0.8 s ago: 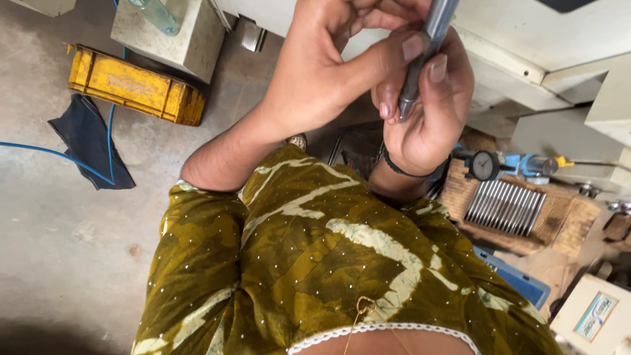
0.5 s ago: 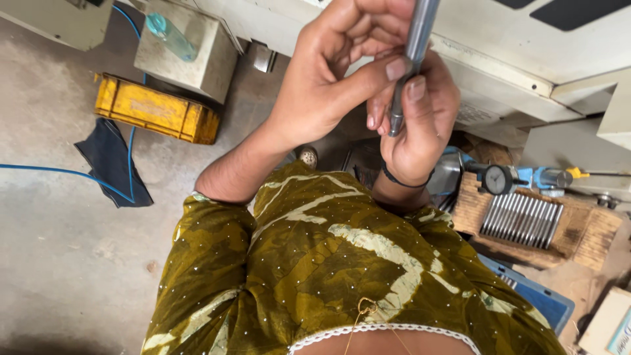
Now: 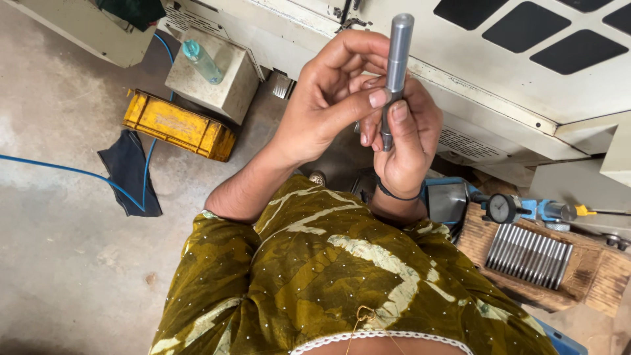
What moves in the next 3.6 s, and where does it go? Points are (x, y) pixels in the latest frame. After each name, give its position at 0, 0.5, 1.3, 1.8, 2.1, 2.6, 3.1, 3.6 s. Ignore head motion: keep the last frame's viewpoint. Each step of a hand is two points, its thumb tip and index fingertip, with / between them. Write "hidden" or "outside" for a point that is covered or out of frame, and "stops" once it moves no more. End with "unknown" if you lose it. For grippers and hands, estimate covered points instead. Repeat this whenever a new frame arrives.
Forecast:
steel cylindrical shaft: (395, 83) (377, 68) (375, 65) (377, 61) (376, 62) (378, 55) stops
left hand: (383, 92)/(390, 54) (361, 83)/(364, 43) (360, 81)/(360, 45) (360, 78)/(361, 49) (357, 82)/(358, 51) (361, 76)/(361, 47) stops
right hand: (404, 104)/(373, 97) (389, 89)/(356, 80) (397, 79)/(356, 82) (395, 76)/(357, 49) (391, 76)/(359, 79) (390, 71)/(361, 76) (392, 68)/(359, 77) (387, 68)/(359, 84)

